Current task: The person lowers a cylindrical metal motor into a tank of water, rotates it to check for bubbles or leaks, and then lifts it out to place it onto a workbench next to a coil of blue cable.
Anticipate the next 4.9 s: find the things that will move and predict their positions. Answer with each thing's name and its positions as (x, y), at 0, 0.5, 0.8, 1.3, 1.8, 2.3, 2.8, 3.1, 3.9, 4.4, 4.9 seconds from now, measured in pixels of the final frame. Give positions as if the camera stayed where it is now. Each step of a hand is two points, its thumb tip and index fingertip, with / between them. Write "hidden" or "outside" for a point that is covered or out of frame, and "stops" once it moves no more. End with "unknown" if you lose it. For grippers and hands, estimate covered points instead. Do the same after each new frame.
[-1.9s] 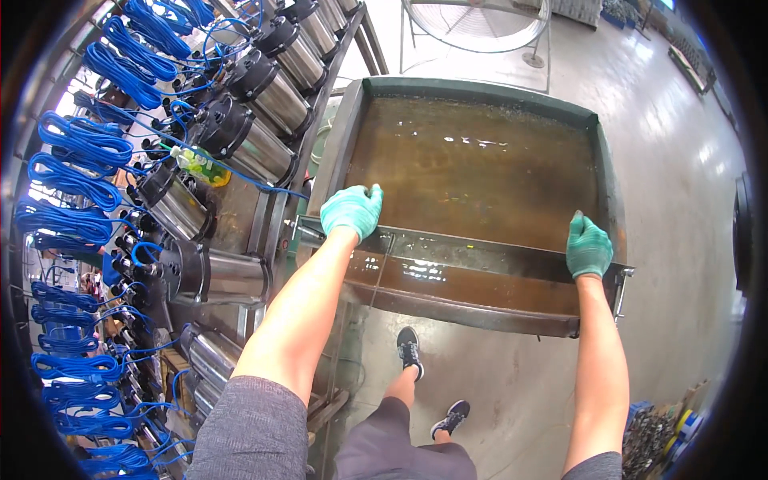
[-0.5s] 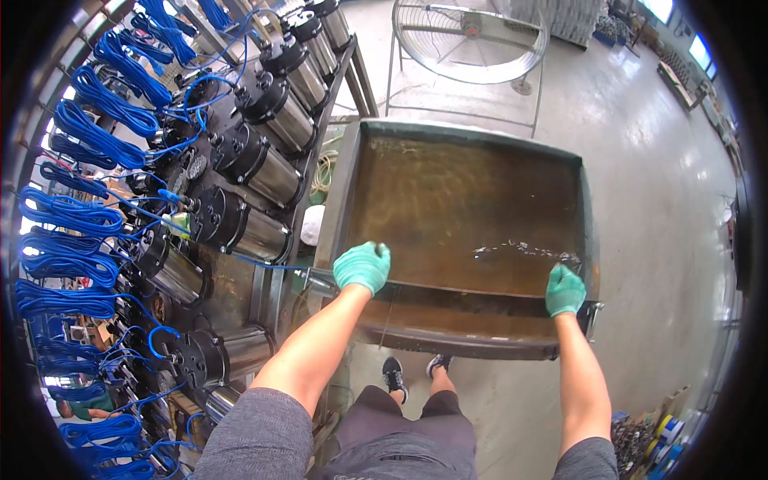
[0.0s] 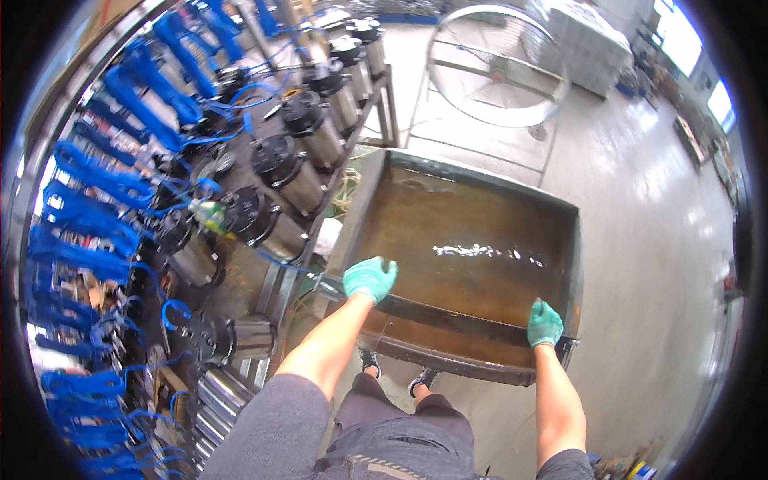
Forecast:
cylindrical steel motor with black cap: (230, 338) (230, 338) (235, 332) (290, 367) (433, 327) (456, 320) (453, 308) (456, 308) (451, 317) (428, 328) (437, 327)
coil of blue cable: (79, 258) (79, 258) (79, 258) (79, 258) (79, 258) (79, 258) (81, 237) (72, 246) (234, 302) (241, 307) (241, 307)
left hand: (397, 260)/(385, 269) (207, 334)/(205, 327) (171, 310)/(197, 319) (226, 358)/(249, 384) (348, 297)/(352, 328) (316, 310)/(325, 305) (110, 233)/(101, 235) (115, 247)/(100, 250) (258, 334)/(237, 316) (357, 319)/(348, 314) (364, 307)/(361, 300)
right hand: (541, 300)/(540, 310) (551, 344)/(536, 352) (505, 351)/(492, 359) (402, 351)/(403, 354) (489, 329)/(486, 329) (497, 324)/(486, 323) (500, 314)/(489, 309) (501, 314)/(491, 309) (498, 322)/(488, 318) (494, 327)/(490, 328) (489, 331)/(494, 336)

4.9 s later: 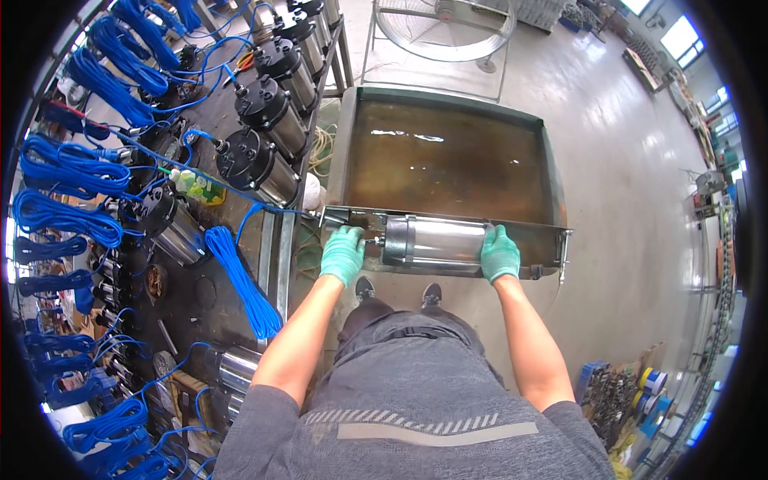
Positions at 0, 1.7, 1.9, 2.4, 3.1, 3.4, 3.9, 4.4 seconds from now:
cylindrical steel motor with black cap: (437, 242) (411, 240) (409, 238) (395, 236) (402, 237) (404, 239) (411, 239) (412, 239)
metal T-handle fitting: hidden (489, 257) (484, 257) (476, 245) (470, 243) (462, 244) (473, 246) (473, 247)
left hand: (365, 238)/(360, 232) (385, 248)/(354, 224) (383, 247)/(351, 224) (365, 243)/(337, 220) (375, 247)/(344, 224) (379, 247)/(348, 225) (386, 250)/(353, 225) (389, 254)/(357, 229)
right hand: (490, 228)/(494, 234) (512, 265)/(510, 257) (504, 265)/(503, 256) (496, 255)/(497, 245) (496, 239)/(488, 249) (492, 235)/(479, 250) (495, 247)/(488, 237) (492, 241)/(484, 237)

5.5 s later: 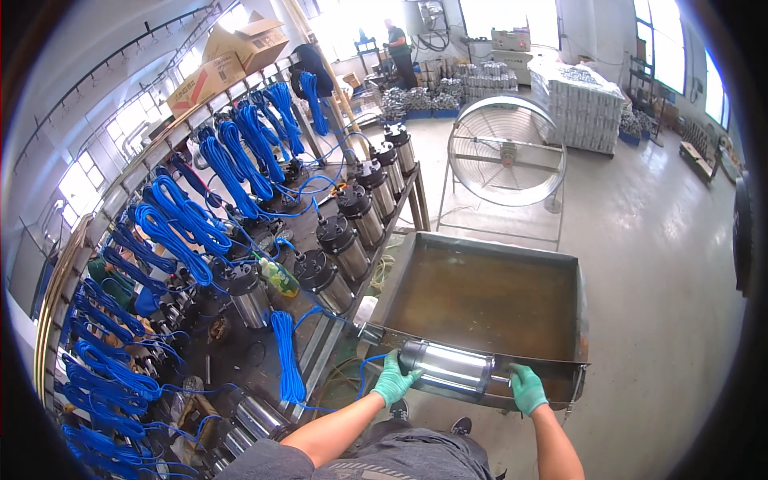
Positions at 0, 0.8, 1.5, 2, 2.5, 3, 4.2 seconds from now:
metal air chuck with hose: (578, 384) (578, 384) (578, 384) (578, 384) (574, 388) (564, 363) (518, 394)
left hand: (422, 371)/(398, 347) (421, 372)/(400, 349) (415, 372)/(395, 349) (413, 369)/(394, 345) (408, 368)/(392, 348) (400, 368)/(386, 351) (399, 370)/(386, 353)
right hand: (512, 374)/(512, 368) (499, 394)/(504, 374) (501, 371)/(498, 380) (507, 366)/(497, 378) (568, 404)/(580, 408) (557, 364)/(564, 359) (521, 380)/(518, 381)

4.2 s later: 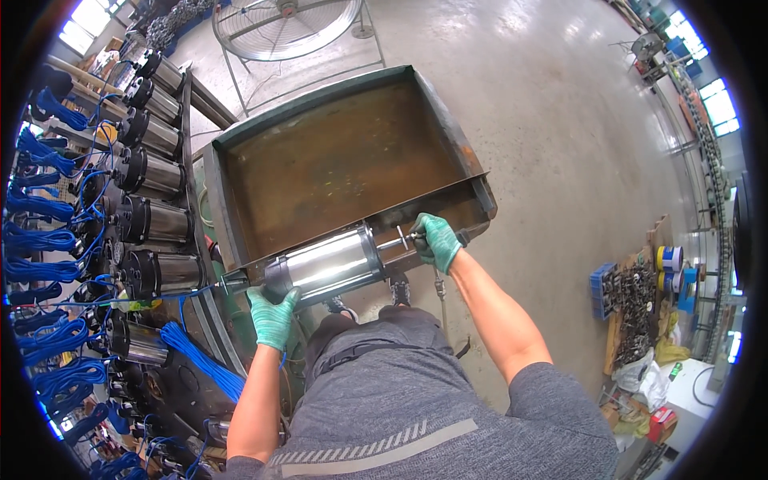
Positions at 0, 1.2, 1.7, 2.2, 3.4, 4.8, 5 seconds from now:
cylindrical steel motor with black cap: (324, 266) (333, 266) (337, 263) stops
metal air chuck with hose: (427, 250) (487, 187) (486, 203) stops
metal tube fitting: hidden hidden (250, 281) (266, 289) stops
left hand: (292, 292)/(267, 285) (303, 289)/(280, 281) (237, 291)/(238, 274) (254, 290)/(261, 286) (271, 299)/(268, 275) (272, 295)/(262, 289) (267, 287)/(264, 293)
right hand: (420, 226)/(419, 231) (479, 179)/(490, 171) (364, 231)/(366, 222) stops

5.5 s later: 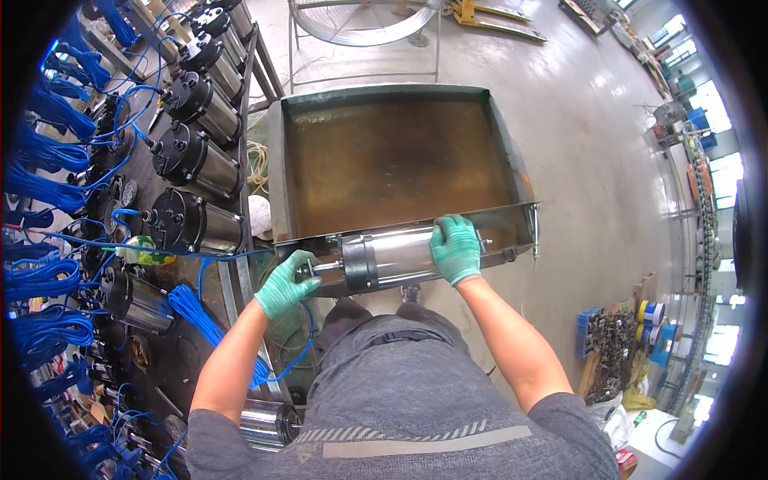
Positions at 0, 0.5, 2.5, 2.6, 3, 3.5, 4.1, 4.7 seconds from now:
cylindrical steel motor with black cap: (401, 256) (400, 256) (395, 257) (394, 257) (395, 255) (393, 256) (377, 258) (375, 256)
left hand: (321, 277)/(316, 258) (320, 271)/(313, 273) (316, 276)/(307, 274) (315, 274)/(302, 276) (312, 257)/(320, 264) (317, 282)/(301, 277) (302, 277)/(290, 271) (272, 295)/(259, 288)
right hand: (438, 228)/(440, 222) (439, 229)/(440, 222) (436, 231)/(438, 222) (435, 231)/(437, 223) (435, 231)/(436, 223) (435, 233)/(437, 222) (425, 232)/(429, 226) (525, 238)/(522, 242)

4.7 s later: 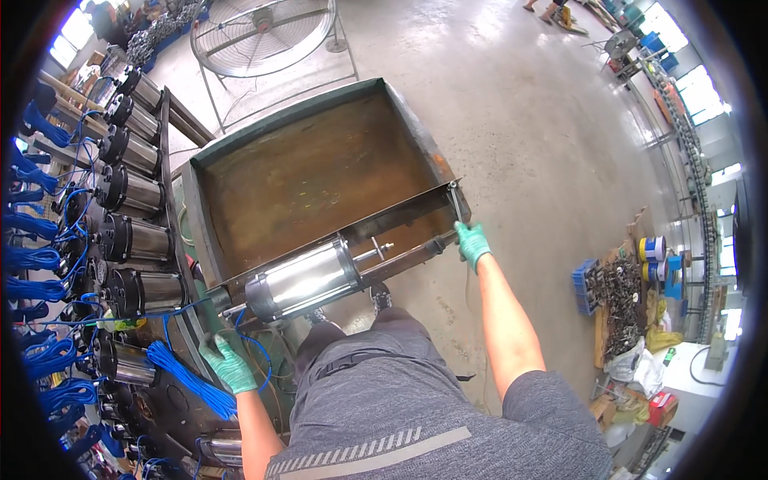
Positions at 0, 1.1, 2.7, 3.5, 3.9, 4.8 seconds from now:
metal air chuck with hose: (457, 206) (230, 338) (262, 285) (461, 206) stops
left hand: (217, 336)/(207, 332) (216, 307)/(227, 314) (248, 260)/(255, 252) (234, 356)/(228, 353) (255, 342)/(250, 337) (231, 352)/(240, 359)
right hand: (462, 222)/(462, 226) (326, 257)/(327, 243) (303, 316)/(298, 294) (465, 228)/(473, 222) (442, 247)/(446, 239) (464, 255)/(457, 260)

